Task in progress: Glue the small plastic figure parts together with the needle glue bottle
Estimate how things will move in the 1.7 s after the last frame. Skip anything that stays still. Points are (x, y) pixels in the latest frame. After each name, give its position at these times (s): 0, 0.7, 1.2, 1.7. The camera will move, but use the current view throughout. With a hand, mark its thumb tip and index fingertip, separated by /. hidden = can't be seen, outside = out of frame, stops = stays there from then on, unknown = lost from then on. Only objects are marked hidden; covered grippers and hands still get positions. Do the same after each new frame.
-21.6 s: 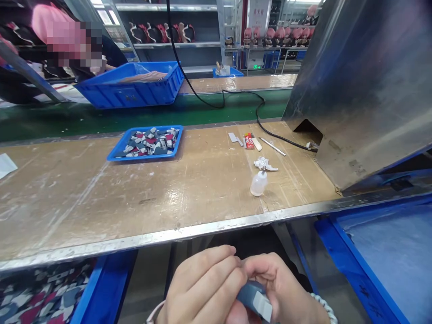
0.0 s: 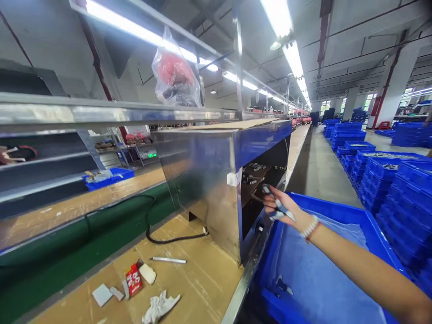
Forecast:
bunch of grey-blue and white figure parts: (277, 205) (201, 310) outside outside
right hand: (295, 186)/(267, 204) outside unknown

